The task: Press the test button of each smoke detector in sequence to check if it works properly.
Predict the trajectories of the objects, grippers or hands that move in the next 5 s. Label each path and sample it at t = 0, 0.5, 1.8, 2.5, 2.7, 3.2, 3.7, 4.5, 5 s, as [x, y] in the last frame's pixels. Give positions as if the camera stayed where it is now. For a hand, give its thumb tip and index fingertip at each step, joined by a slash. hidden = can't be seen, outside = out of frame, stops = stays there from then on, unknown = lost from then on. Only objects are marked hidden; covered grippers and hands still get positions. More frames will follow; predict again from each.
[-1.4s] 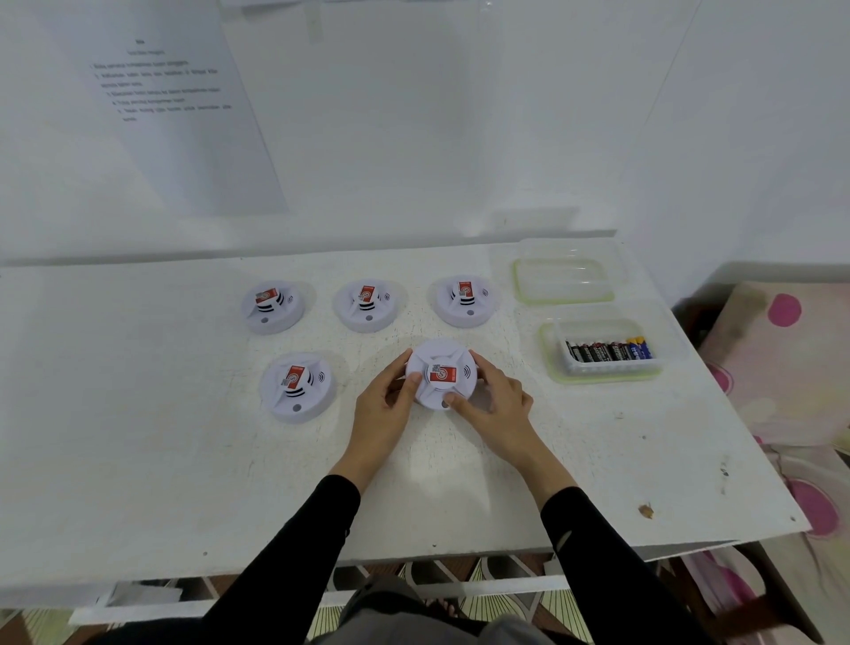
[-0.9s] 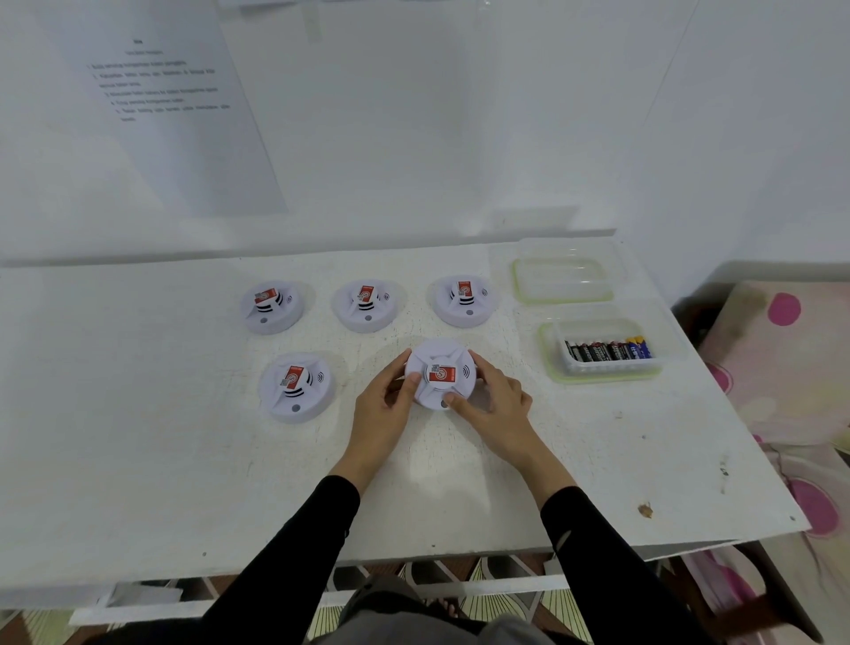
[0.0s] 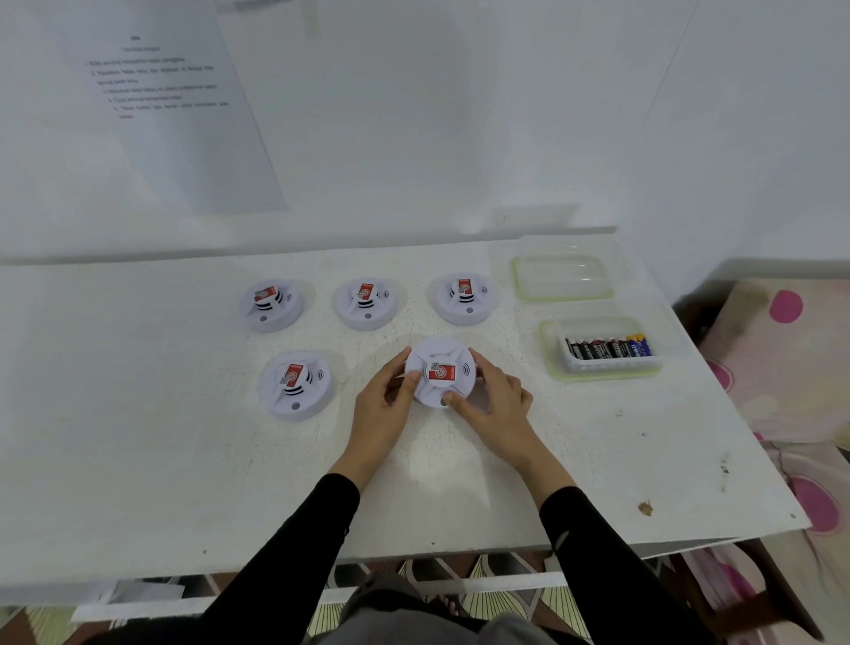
round white smoke detector: [440, 371] [440, 370] [440, 372] [438, 371] [431, 371] [425, 374] stops
left hand: [415, 372]/[411, 348] [415, 372]/[411, 349] [416, 374]/[412, 346] [413, 372]/[402, 343] [407, 369]/[408, 353] [395, 374]/[388, 353] [288, 369]/[285, 340] [269, 361]/[276, 339] [267, 365]/[274, 343]
right hand: [447, 392]/[465, 349] [449, 392]/[465, 349] [463, 385]/[463, 345] [459, 386]/[467, 343] [452, 382]/[459, 348] [448, 384]/[456, 353] [341, 392]/[338, 360] [287, 389]/[319, 352] [291, 392]/[317, 344]

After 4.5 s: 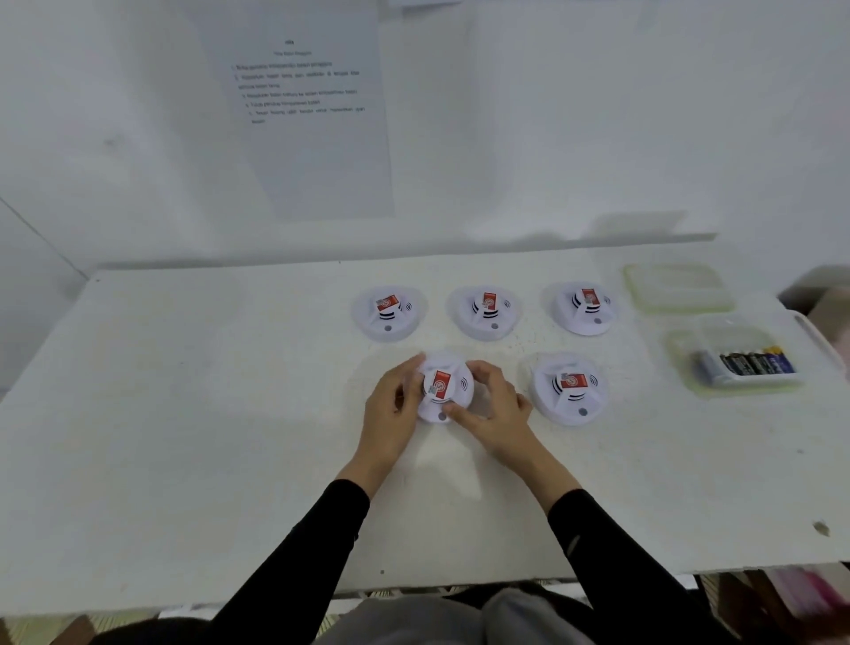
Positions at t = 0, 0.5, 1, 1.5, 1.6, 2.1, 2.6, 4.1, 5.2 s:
left hand: [416, 374]/[417, 351] [411, 378]/[411, 354] [413, 377]/[412, 354] [413, 377]/[412, 354] [413, 377]/[412, 353] [412, 378]/[411, 354] [411, 379]/[410, 355] [410, 377]/[408, 356] [398, 388]/[397, 363]
right hand: [446, 404]/[463, 364] [444, 407]/[463, 357] [445, 406]/[462, 358] [444, 405]/[461, 357] [445, 406]/[461, 357] [448, 400]/[460, 356] [457, 392]/[460, 356] [435, 423]/[459, 361] [446, 430]/[473, 360]

